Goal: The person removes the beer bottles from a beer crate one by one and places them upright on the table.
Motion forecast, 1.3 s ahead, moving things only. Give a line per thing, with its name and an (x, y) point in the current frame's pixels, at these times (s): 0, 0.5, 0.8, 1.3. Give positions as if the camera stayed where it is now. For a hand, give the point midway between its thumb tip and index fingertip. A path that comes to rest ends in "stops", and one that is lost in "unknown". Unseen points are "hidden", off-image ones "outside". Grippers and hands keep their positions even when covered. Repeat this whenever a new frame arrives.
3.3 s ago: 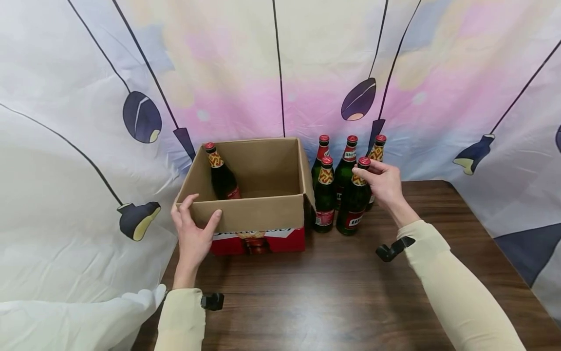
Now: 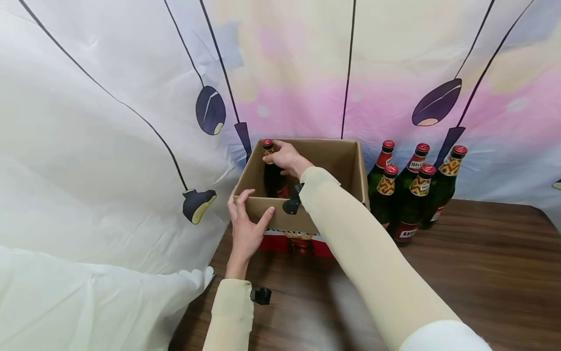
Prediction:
right hand: (260, 150) (256, 160) (254, 161) (261, 146)

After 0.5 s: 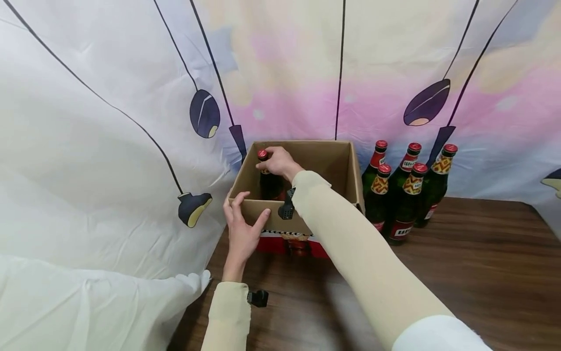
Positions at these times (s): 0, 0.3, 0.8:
right hand: (251, 162) (249, 163) (256, 148)

